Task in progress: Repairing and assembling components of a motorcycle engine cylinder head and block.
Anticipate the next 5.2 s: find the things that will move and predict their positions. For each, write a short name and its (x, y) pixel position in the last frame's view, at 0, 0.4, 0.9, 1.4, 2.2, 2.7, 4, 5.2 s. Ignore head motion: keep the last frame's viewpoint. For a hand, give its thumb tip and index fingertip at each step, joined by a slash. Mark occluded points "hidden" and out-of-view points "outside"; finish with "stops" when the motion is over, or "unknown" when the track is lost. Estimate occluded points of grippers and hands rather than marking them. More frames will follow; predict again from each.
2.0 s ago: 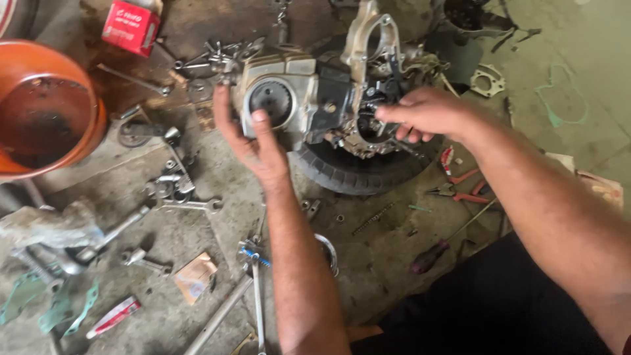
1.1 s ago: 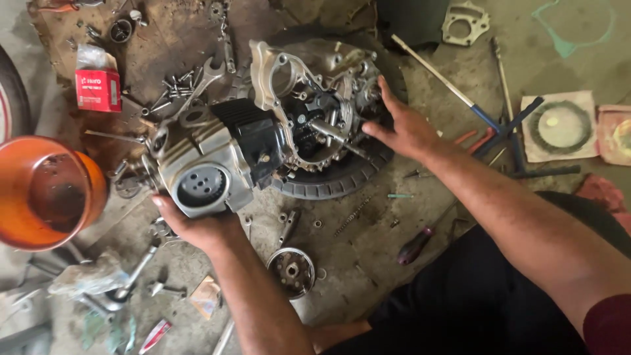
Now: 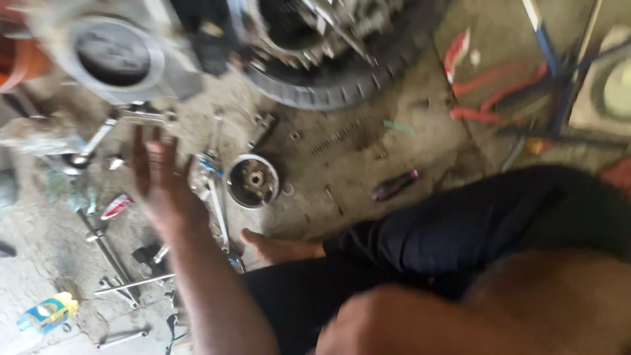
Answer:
left hand: (155, 140)/(132, 126) (142, 139)/(118, 127) (139, 151)/(119, 136) (138, 154)/(121, 139) (143, 158)/(125, 140) (140, 163)/(123, 141) (118, 165)/(112, 141) (186, 133)/(132, 121)
right hand: (313, 313)/(303, 302) (94, 208)/(95, 205) (74, 294)/(62, 300) (316, 106)/(314, 110) (293, 114)/(283, 112) (268, 128)/(255, 126) (326, 145)/(315, 127) (382, 198)/(370, 182)

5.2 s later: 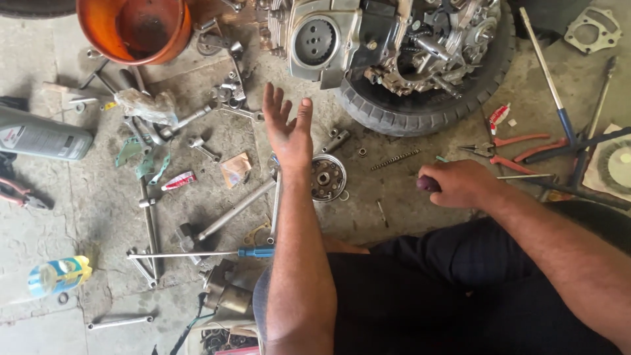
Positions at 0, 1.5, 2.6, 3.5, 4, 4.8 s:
long screwdriver with purple and black handle: (473, 179) (486, 171) (504, 170) (355, 178) (242, 176) (265, 165)
round cam sprocket: (314, 41) (314, 41) (314, 41) (287, 50) (288, 50) (294, 53)
left hand: (308, 102)/(267, 85) (309, 111)/(274, 93) (310, 71)/(251, 42) (303, 66)/(236, 34) (305, 65)/(237, 33) (315, 55)/(241, 31)
right hand: (435, 198)/(427, 183) (432, 191)/(421, 170) (500, 232)/(548, 238) (373, 256)/(403, 285) (274, 236)/(252, 250) (292, 225)/(289, 229)

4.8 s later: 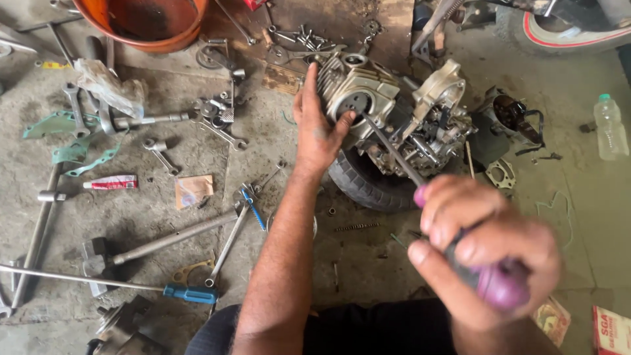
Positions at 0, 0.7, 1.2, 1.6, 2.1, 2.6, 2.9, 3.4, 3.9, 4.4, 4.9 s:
long screwdriver with purple and black handle: (422, 190) (422, 169) (445, 220) (407, 223) (394, 236) (384, 240) (374, 249) (394, 235) (389, 245) (405, 238) (408, 236)
left hand: (352, 118)/(312, 67) (352, 121)/(313, 70) (352, 121)/(314, 71) (353, 120)/(314, 70) (352, 119)/(313, 69) (354, 118)/(314, 68) (353, 118)/(314, 69) (359, 120)/(317, 69) (351, 114)/(307, 68) (354, 110)/(306, 69) (350, 107)/(299, 73)
right hand: (417, 251)/(475, 250) (443, 204)/(513, 190) (454, 295)/(520, 318) (390, 307)/(432, 325) (382, 333)/(402, 342) (389, 351)/(384, 337) (366, 345)/(378, 327) (394, 289)/(396, 282) (385, 295)/(403, 255) (404, 268)/(407, 227) (410, 262)/(413, 226)

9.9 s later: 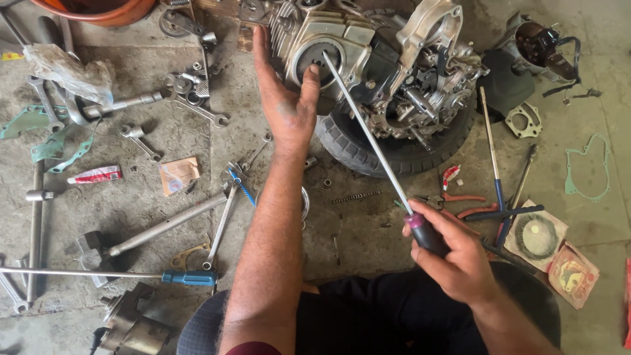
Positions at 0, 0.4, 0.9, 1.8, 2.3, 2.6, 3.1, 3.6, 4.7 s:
long screwdriver with purple and black handle: (411, 214) (408, 218) (403, 227) (411, 201) (282, 168) (367, 191) (355, 185) (339, 195) (397, 250)
left hand: (312, 70)/(258, 34) (314, 67)/(261, 33) (321, 64)/(262, 26) (326, 62)/(281, 26) (323, 64)/(271, 32) (323, 62)/(277, 29) (324, 77)/(289, 29) (328, 66)/(284, 29) (318, 66)/(269, 21)
right hand: (413, 248)/(412, 203) (410, 259)/(406, 207) (421, 290)/(405, 209) (497, 253)/(433, 186) (269, 246)/(260, 197) (368, 228)/(365, 222) (345, 239)/(346, 229) (324, 273)/(320, 249) (383, 310)/(372, 286)

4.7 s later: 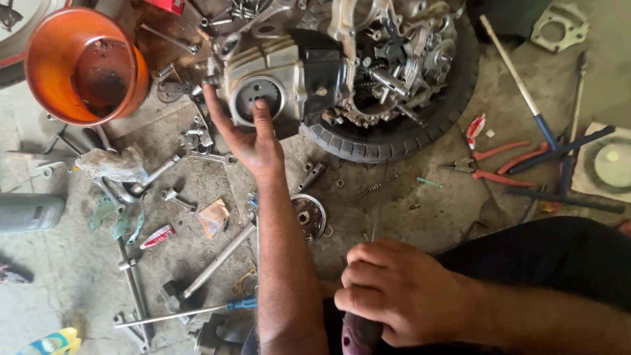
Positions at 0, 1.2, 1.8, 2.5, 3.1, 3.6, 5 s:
long screwdriver with purple and black handle: (373, 254) (405, 223) (438, 237) (365, 238) (333, 244) (324, 232) (414, 245)
left hand: (262, 102)/(206, 89) (271, 109)/(214, 93) (264, 109)/(212, 95) (262, 113)/(212, 96) (263, 112)/(211, 93) (265, 113)/(214, 92) (265, 105)/(209, 136)
right hand: (373, 317)/(343, 301) (417, 292)/(421, 268) (443, 284)/(493, 292) (362, 282)/(393, 287) (335, 289)/(341, 288) (323, 273)/(318, 265) (395, 257)/(409, 250)

